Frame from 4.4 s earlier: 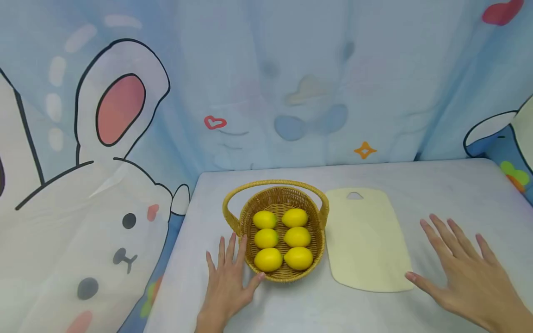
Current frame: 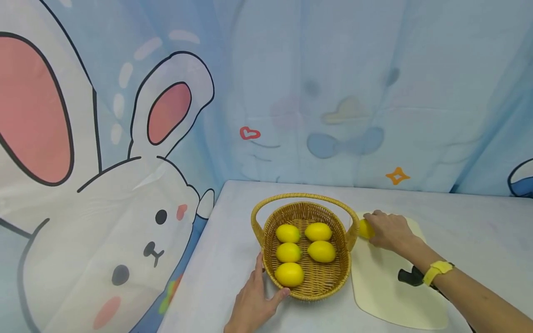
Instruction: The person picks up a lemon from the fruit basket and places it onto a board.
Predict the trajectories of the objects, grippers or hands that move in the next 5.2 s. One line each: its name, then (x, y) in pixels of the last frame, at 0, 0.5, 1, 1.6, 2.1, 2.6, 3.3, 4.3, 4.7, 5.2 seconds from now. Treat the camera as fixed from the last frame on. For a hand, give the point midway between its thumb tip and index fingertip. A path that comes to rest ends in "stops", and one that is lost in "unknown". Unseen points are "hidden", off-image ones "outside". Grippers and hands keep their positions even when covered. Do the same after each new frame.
yellow lemon: (321, 252) (321, 252) (321, 252) (319, 250) (318, 248) (311, 254) (399, 252) (401, 240) (401, 239) (400, 245)
right hand: (378, 227) (377, 223) (379, 255) (328, 247) (330, 243) (326, 253) (412, 253) (416, 238) (417, 235) (412, 241)

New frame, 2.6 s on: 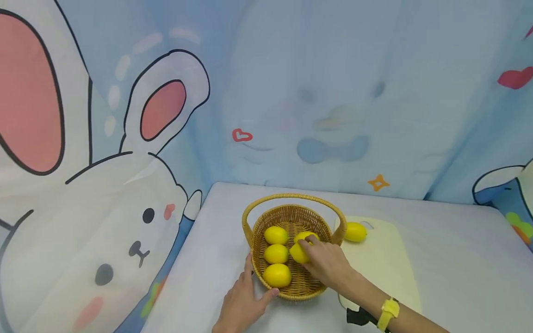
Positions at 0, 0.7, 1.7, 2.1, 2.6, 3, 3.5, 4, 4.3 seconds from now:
yellow lemon: (301, 253) (384, 248) (384, 238) (384, 238) (383, 243) (383, 238) stops
right hand: (316, 252) (394, 249) (396, 237) (397, 234) (393, 239) (393, 238) (392, 236) (389, 236) (345, 259)

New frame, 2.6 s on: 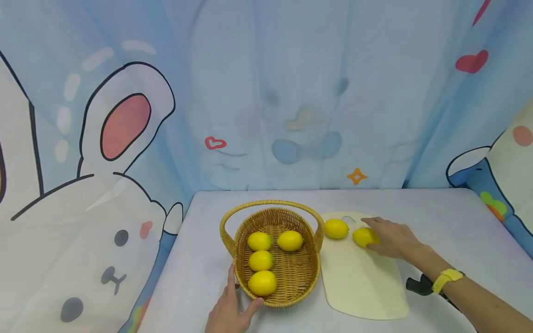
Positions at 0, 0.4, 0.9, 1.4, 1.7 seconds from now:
right hand: (375, 232) (376, 230) (374, 229) (370, 230) (326, 259)

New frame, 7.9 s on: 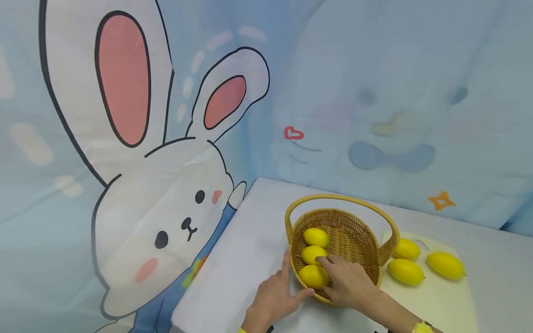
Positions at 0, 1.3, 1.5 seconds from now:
yellow lemon: (314, 276) (317, 267) (333, 265)
right hand: (331, 272) (330, 266) (348, 265)

